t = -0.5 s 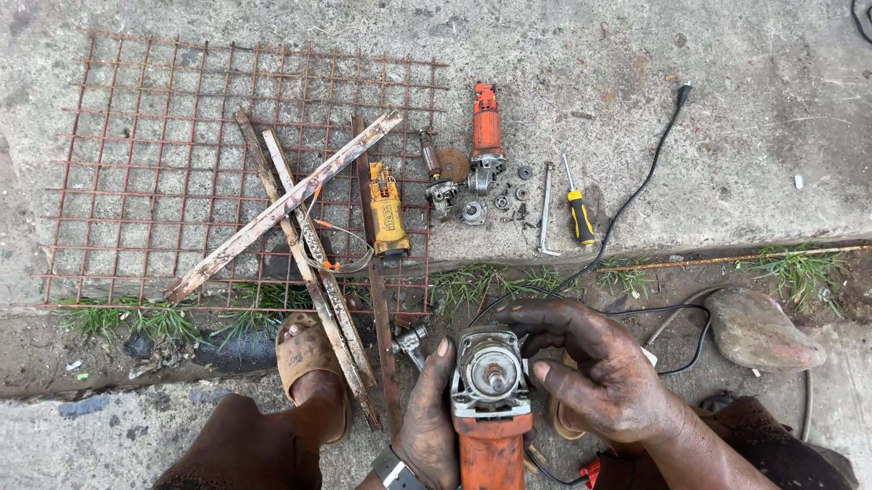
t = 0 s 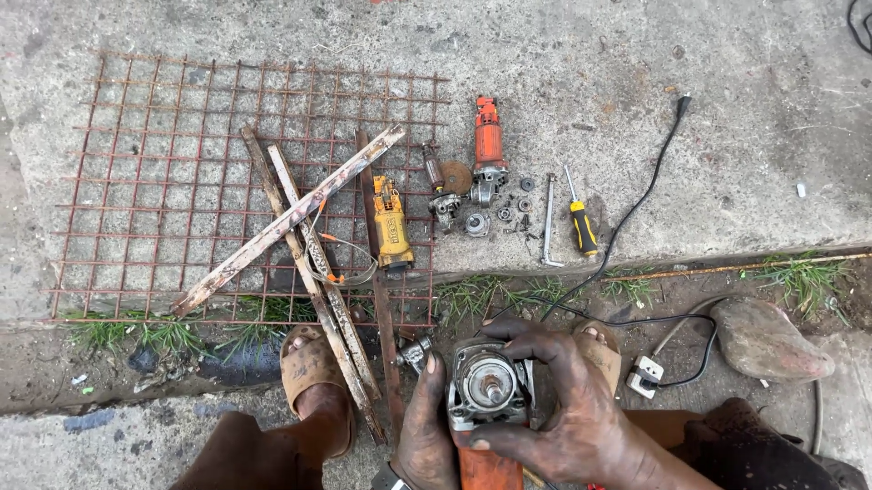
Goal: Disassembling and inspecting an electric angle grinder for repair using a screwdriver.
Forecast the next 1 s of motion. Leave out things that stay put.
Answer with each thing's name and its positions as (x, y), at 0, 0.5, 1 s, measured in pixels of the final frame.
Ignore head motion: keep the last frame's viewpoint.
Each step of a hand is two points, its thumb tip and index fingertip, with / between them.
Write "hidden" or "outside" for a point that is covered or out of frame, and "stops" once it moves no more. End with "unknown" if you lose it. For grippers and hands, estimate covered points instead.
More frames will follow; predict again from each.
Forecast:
right hand: (482, 445)/(511, 356) (483, 423)/(507, 357) (499, 415)/(512, 344)

